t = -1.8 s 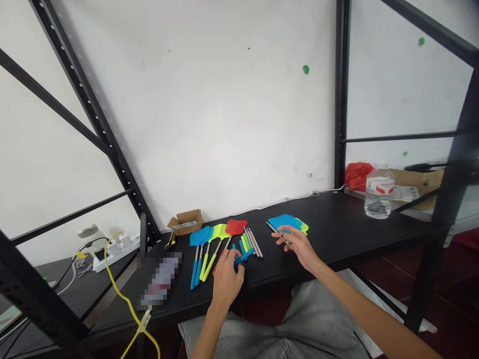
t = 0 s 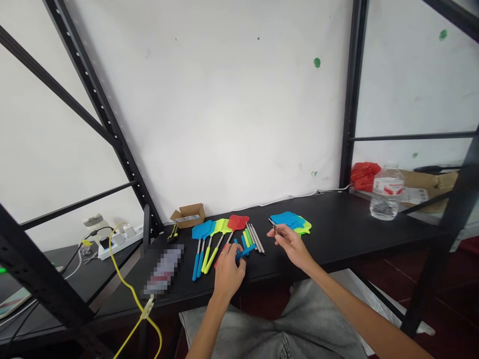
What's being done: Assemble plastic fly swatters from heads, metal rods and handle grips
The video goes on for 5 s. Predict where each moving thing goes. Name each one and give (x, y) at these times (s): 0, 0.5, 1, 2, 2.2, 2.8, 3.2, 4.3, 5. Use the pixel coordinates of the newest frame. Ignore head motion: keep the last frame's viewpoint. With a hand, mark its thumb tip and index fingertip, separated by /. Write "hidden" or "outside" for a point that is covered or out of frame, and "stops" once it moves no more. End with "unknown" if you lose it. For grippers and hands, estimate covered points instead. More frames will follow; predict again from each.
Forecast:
blue handle grip: (246, 251) (246, 251) (245, 247) (242, 249) (244, 251) (249, 252) (252, 255) (239, 247) (236, 249)
metal rod: (275, 231) (276, 232) (268, 238) (262, 243) (263, 244) (264, 249) (265, 251) (260, 232) (262, 242)
left hand: (239, 259)/(244, 254) (239, 257)/(244, 252) (237, 249)/(245, 245) (231, 250)/(238, 245) (237, 251)/(242, 246) (244, 249)/(248, 246) (250, 251)/(256, 249) (241, 246)/(243, 244) (227, 242)/(230, 243)
right hand: (277, 235)/(272, 232) (277, 235)/(272, 232) (274, 238)/(267, 239) (274, 239)/(264, 241) (274, 241)/(263, 242) (267, 249)/(261, 244) (267, 250)/(264, 250) (291, 232)/(292, 231) (298, 224)/(296, 223)

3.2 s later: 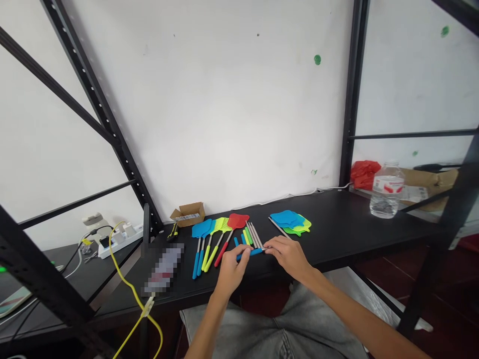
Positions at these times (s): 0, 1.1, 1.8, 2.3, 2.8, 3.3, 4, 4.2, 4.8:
blue handle grip: (251, 253) (238, 245) (236, 247) (232, 246) (232, 243) (232, 239) stops
metal rod: (265, 249) (259, 230) (261, 241) (256, 236) (256, 231) (250, 228) (255, 232) stops
blue swatter head: (287, 218) (286, 221) (288, 223) (323, 203) (299, 213) (291, 221) (282, 224) stops
left hand: (250, 249)/(256, 247) (240, 244)/(243, 242) (227, 241)/(229, 242) (223, 241)/(223, 242) (224, 241)/(223, 241) (226, 241)/(224, 241) stops
right hand: (267, 248)/(263, 248) (291, 231)/(291, 230) (298, 222)/(296, 221) (315, 211)/(317, 212) (288, 223)/(296, 227) (297, 218)/(298, 209) (289, 226)/(290, 214) stops

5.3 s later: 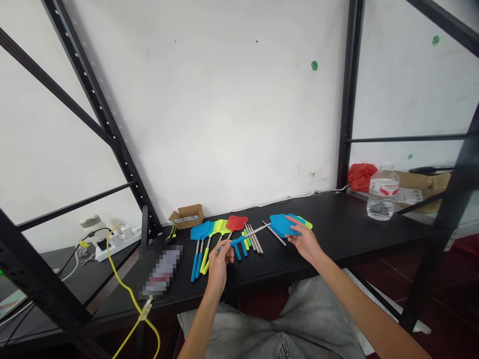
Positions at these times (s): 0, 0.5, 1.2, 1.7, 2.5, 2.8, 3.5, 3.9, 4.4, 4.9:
blue handle grip: (237, 241) (235, 244) (235, 248) (235, 248) (236, 251) (236, 250) (244, 253) (225, 241) (220, 249) (215, 259)
metal rod: (258, 229) (256, 232) (256, 239) (257, 239) (258, 242) (257, 241) (265, 240) (238, 233) (219, 240) (224, 239)
blue swatter head: (284, 224) (282, 225) (283, 228) (284, 228) (285, 230) (284, 230) (288, 227) (260, 225) (232, 223) (233, 224)
left hand: (230, 243)/(233, 243) (228, 249)/(229, 246) (226, 248)/(228, 250) (227, 248)/(230, 250) (234, 247)/(237, 254) (236, 246)/(237, 253) (248, 253)/(250, 258) (225, 244)/(228, 237) (215, 250)/(217, 249) (240, 255)/(241, 248)
right hand: (290, 226)/(287, 218) (287, 229)/(283, 225) (291, 231)/(293, 236) (293, 233)/(295, 236) (295, 237)/(301, 240) (296, 236)/(302, 240) (299, 228)/(298, 222) (291, 226)/(291, 214) (291, 228)/(289, 218) (280, 240)/(277, 237)

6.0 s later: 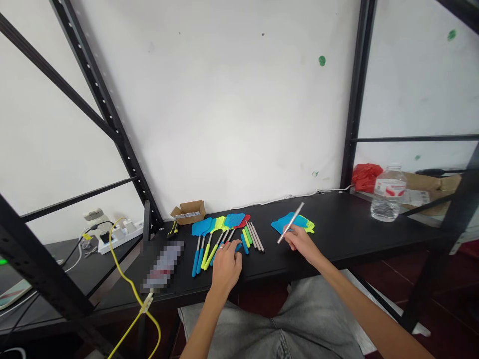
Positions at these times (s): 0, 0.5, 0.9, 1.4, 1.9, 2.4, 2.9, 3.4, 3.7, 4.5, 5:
metal rod: (291, 222) (294, 232) (278, 233) (259, 248) (257, 252) (258, 243) (258, 242) (256, 246) (257, 248) stops
blue handle grip: (239, 247) (237, 254) (240, 255) (244, 256) (245, 261) (241, 255) stops
left hand: (236, 252)/(242, 243) (241, 249)/(243, 252) (243, 250)/(246, 252) (250, 256)/(250, 253) (255, 260)/(254, 256) (249, 253)/(249, 251) stops
right hand: (286, 234)/(285, 235) (289, 226)/(282, 228) (290, 226)/(282, 229) (283, 237)/(279, 237) (281, 241)/(272, 244) (285, 230)/(280, 229) (284, 229)/(280, 227) (281, 232)/(278, 233) (278, 234)/(280, 243) (276, 240)/(276, 246) (275, 242)/(273, 242)

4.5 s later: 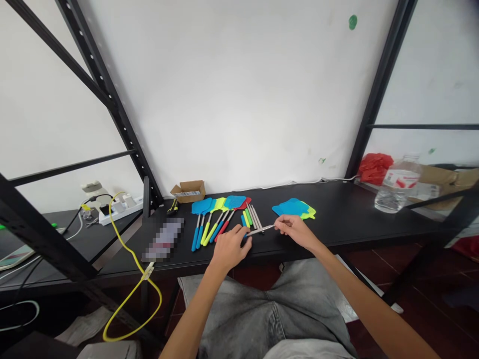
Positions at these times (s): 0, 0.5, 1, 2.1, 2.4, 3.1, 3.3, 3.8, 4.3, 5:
blue swatter head: (292, 207) (292, 207) (292, 207) (292, 207) (292, 207) (291, 209) (281, 220) (277, 223) (275, 226) (287, 216)
right hand: (276, 222)/(276, 228) (276, 224)/(273, 225) (275, 226)/(276, 231) (274, 227)/(276, 232) (274, 226)/(278, 234) (279, 222)/(279, 212) (277, 225)/(276, 216) (274, 226)/(275, 216) (266, 236)/(271, 222) (296, 213)/(294, 209)

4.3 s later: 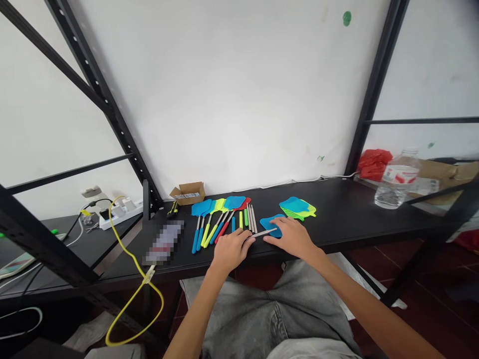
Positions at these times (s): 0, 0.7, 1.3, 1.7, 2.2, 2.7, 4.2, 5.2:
metal rod: (265, 232) (265, 230) (264, 229) (262, 226) (257, 220) (256, 220) (257, 227) (257, 232)
blue swatter head: (275, 225) (287, 215) (291, 210) (288, 201) (284, 205) (281, 205) (286, 208) (285, 220)
left hand: (253, 238)/(252, 239) (253, 237)/(251, 238) (253, 237)/(250, 239) (251, 235)/(249, 237) (246, 231)/(245, 236) (246, 231)/(245, 235) (248, 234)/(245, 242) (249, 237)/(244, 246)
right hand: (267, 236)/(271, 222) (296, 212)/(293, 208) (298, 210)/(298, 205) (294, 206)/(294, 207) (289, 210)/(291, 213) (288, 211)/(287, 214) (288, 218)/(280, 229) (287, 223)/(283, 219)

